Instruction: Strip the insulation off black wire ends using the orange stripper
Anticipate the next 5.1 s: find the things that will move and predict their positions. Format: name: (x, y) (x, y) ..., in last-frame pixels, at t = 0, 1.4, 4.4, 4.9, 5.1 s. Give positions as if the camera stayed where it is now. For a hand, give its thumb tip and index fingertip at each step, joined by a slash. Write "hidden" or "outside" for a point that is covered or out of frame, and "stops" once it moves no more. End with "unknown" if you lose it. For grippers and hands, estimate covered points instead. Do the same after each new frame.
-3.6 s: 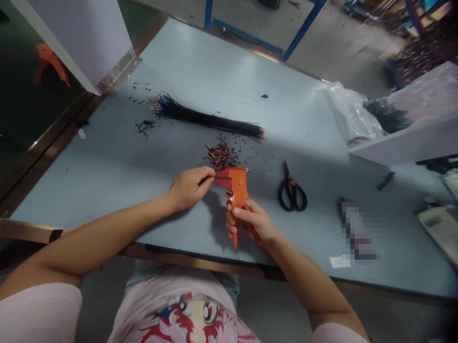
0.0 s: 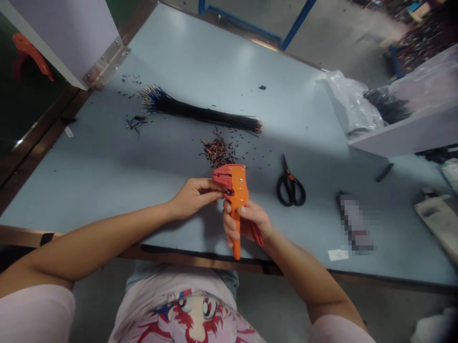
orange wire stripper: (238, 191) (249, 180) (249, 169) (243, 179) (243, 179)
short black wire piece: (223, 191) (203, 158) hidden hidden hidden
left hand: (225, 195)/(229, 192) (204, 161)/(203, 160) (350, 260)/(333, 260) (199, 125)/(198, 110) (199, 124)/(198, 119)
right hand: (239, 209)/(229, 211) (254, 191)/(236, 191) (238, 183)/(233, 187) stops

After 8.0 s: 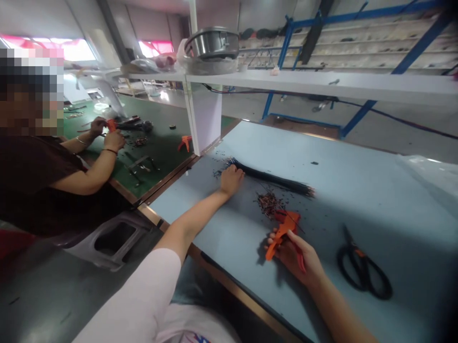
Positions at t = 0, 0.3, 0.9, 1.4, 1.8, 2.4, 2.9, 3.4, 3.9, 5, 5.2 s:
orange wire stripper: (288, 227) (288, 226) (291, 225) (289, 224) (291, 226) (291, 225) (291, 226) (291, 226) (293, 213) (297, 217) (298, 218)
long black wire with blue tip: (275, 149) (277, 153) (215, 144) (220, 177) (225, 204) (238, 206) (247, 195) (233, 196) (228, 195) (222, 196) (221, 197)
left hand: (244, 173)/(240, 174) (242, 161)/(238, 165) (219, 143)/(224, 151) (215, 187)/(217, 185) (208, 192)/(214, 190) (251, 170)/(248, 172) (258, 197)/(252, 196) (246, 192)/(245, 191) (248, 194)/(252, 190) (256, 207)/(254, 208) (257, 209)/(254, 210)
right hand: (284, 230)/(277, 230) (284, 230)/(276, 230) (284, 230)/(279, 231) (284, 230)/(279, 230) (285, 230)/(280, 230) (284, 228)/(279, 229) (284, 228)/(280, 230) (285, 230)/(280, 229) (283, 223)/(279, 214) (287, 227)/(285, 218) (285, 227)/(284, 220)

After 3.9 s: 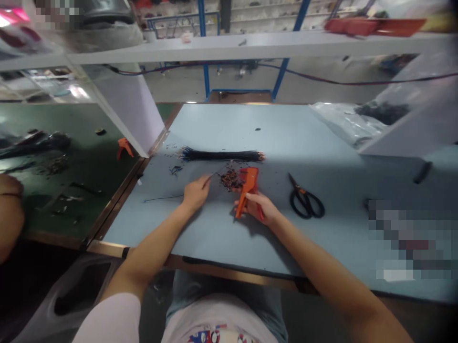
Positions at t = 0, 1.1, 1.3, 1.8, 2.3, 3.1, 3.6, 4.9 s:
orange wire stripper: (250, 184) (254, 187) (255, 187) (253, 193) (254, 212) (248, 207) (257, 198) (249, 202)
long black wire with blue tip: (188, 193) (180, 198) (180, 199) (181, 202) (195, 209) (194, 217) (184, 216) (189, 200)
left hand: (209, 182)/(212, 176) (219, 192)/(218, 193) (221, 193)/(220, 194) (221, 190)/(223, 191) (238, 208)/(235, 202) (237, 203)/(239, 210) (223, 191)/(228, 191) (223, 195)/(225, 195)
right hand: (245, 196)/(240, 189) (249, 199)/(245, 191) (247, 199)/(245, 193) (250, 208)/(245, 201) (255, 237)/(239, 225) (252, 224)/(236, 222) (261, 216)/(244, 210) (248, 220)/(240, 216)

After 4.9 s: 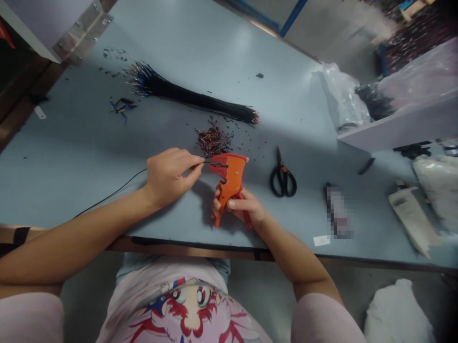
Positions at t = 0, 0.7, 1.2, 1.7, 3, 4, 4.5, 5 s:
orange wire stripper: (233, 179) (232, 179) (233, 178) (232, 181) (231, 182) (234, 179) (243, 168) (244, 169)
long black wire with blue tip: (136, 175) (135, 177) (130, 168) (132, 174) (125, 179) (119, 178) (108, 177) (111, 176)
left hand: (200, 165)/(203, 164) (201, 166)/(204, 164) (196, 162)/(200, 161) (202, 170)/(206, 171) (203, 169)/(205, 172) (204, 168)/(205, 171) (193, 153)/(195, 153) (196, 155)/(199, 156)
right hand: (228, 204)/(217, 194) (228, 203)/(217, 196) (231, 201)/(219, 193) (232, 206)/(218, 199) (222, 202)/(223, 205) (227, 197)/(232, 204) (245, 180)/(235, 176) (236, 189)/(225, 174)

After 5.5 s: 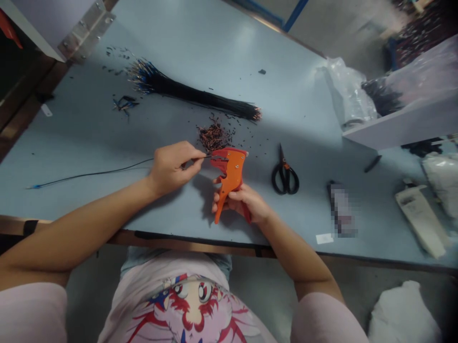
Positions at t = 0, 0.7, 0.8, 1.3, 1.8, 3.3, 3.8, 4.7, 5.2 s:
left hand: (201, 160)/(205, 160) (203, 164)/(208, 163) (203, 164)/(207, 164) (204, 166)/(206, 166) (205, 167)/(206, 170) (202, 165)/(205, 165) (204, 166)/(206, 167) stops
right hand: (229, 194)/(216, 183) (229, 204)/(217, 190) (228, 203)/(218, 191) (224, 202)/(221, 198) (222, 201)/(230, 205) (232, 207)/(221, 198) (229, 206)/(220, 199) (226, 202)/(220, 200) (223, 201)/(226, 206)

